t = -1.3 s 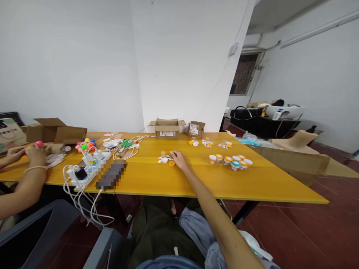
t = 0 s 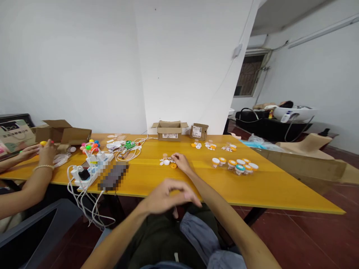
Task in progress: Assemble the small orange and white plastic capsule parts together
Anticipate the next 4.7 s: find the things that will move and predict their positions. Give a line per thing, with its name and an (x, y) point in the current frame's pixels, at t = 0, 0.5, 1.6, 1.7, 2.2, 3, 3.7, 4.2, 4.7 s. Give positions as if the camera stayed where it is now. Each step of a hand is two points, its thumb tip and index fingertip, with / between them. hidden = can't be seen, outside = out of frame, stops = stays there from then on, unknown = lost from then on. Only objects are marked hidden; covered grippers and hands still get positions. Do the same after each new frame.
orange round capsule base: (173, 166) (173, 166) (173, 166) (173, 166) (173, 166) (173, 166) (174, 165) (171, 163) (165, 158)
white round plastic disc: (167, 163) (167, 163) (167, 163) (167, 163) (167, 163) (175, 156) (176, 157) stops
clear plastic capsule cup: (165, 156) (165, 156) (158, 154) (158, 154) (158, 154) hidden hidden hidden hidden
small white plastic insert: (162, 164) (162, 164) (162, 164) (162, 164) (162, 164) (170, 160) stops
left hand: (191, 195)/(197, 205) (165, 159)/(164, 154) (160, 155)/(160, 151) (159, 155)/(160, 150) (159, 158)/(162, 151) (162, 163)/(168, 159) (169, 166)/(171, 162) (174, 164)/(172, 162) (166, 157)/(165, 157)

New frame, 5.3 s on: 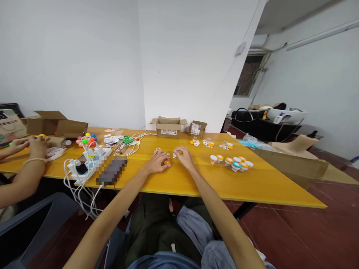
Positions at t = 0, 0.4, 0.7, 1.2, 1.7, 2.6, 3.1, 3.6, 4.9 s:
right hand: (173, 151)/(172, 154) (173, 152)/(172, 155) (172, 156)/(170, 158) (171, 158)/(170, 160) (171, 158)/(170, 160) (168, 162)/(168, 163) (168, 162)/(168, 163) (167, 162)/(167, 164) (171, 158)/(167, 159)

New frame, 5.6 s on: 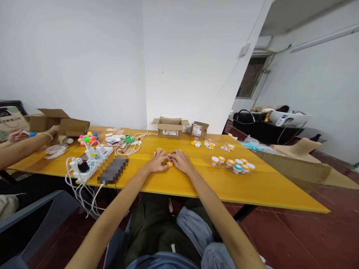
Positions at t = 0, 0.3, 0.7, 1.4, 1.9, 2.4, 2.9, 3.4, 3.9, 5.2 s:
white round plastic disc: hidden hidden hidden hidden hidden hidden hidden (176, 155) (175, 156) (170, 160)
right hand: (171, 159)/(166, 160) (171, 159)/(168, 161) (171, 159)/(170, 161) (170, 162)/(169, 164) (169, 163)/(169, 165) (169, 162)/(169, 164) (172, 158)/(170, 160) (176, 158)/(174, 160) (176, 158)/(172, 159) (169, 161)/(168, 163)

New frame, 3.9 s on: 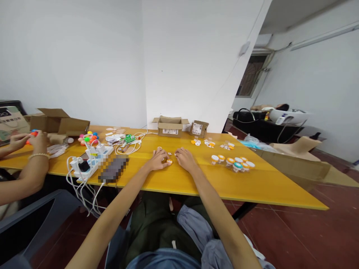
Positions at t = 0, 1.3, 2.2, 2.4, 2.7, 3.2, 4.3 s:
white round plastic disc: (176, 155) (170, 159) hidden hidden hidden hidden hidden
right hand: (176, 156)/(172, 158) (169, 160)/(168, 162) (171, 159)/(167, 162) (171, 160)/(167, 163) (171, 159)/(166, 162) (168, 160)/(167, 162) (168, 160)/(168, 162)

